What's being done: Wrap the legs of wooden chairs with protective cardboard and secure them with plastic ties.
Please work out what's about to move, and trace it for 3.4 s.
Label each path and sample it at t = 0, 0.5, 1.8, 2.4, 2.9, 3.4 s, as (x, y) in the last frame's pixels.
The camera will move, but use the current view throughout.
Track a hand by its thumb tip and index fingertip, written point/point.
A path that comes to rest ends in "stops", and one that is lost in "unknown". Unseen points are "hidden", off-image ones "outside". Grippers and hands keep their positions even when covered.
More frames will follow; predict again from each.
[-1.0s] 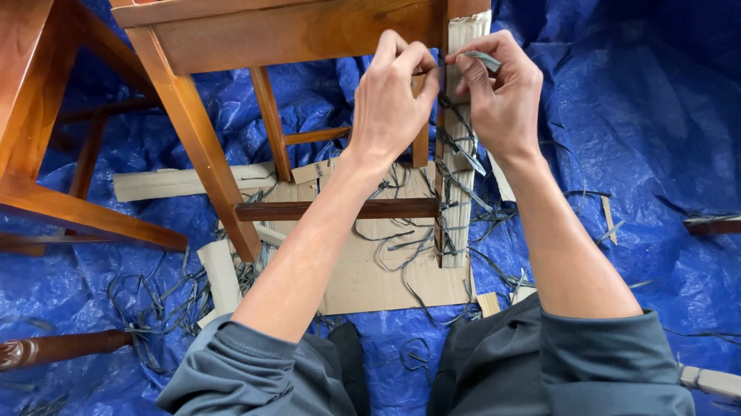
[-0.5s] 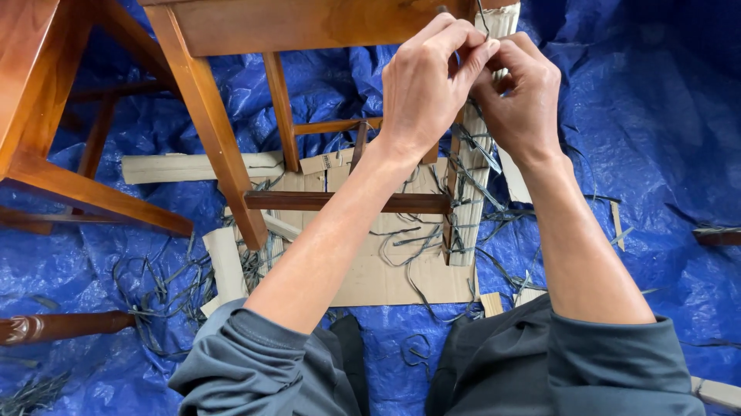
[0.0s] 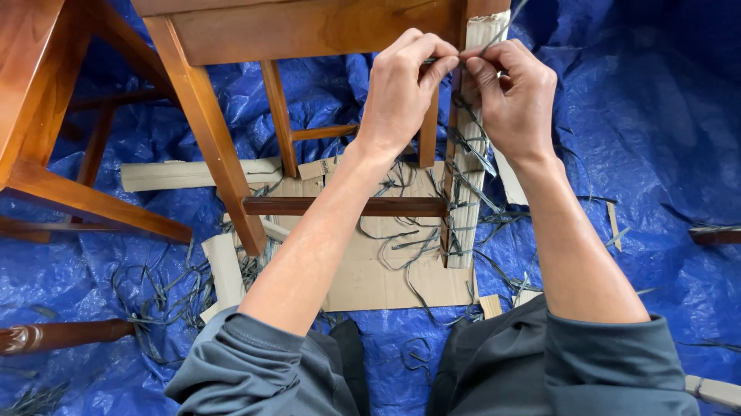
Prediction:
gray plastic tie strip: (484, 49) (476, 50) (462, 49) (469, 48) (511, 48) (501, 46)
left hand: (457, 59)/(453, 52) (463, 76)/(463, 63) (440, 61)/(426, 35) (469, 84)/(458, 77) (447, 78)/(441, 72) (370, 206)/(360, 211)
right hand: (471, 57)/(473, 59) (471, 56)/(493, 52) (481, 71)/(479, 74) (474, 63)/(480, 77) (509, 47)/(516, 61) (482, 62)/(498, 61)

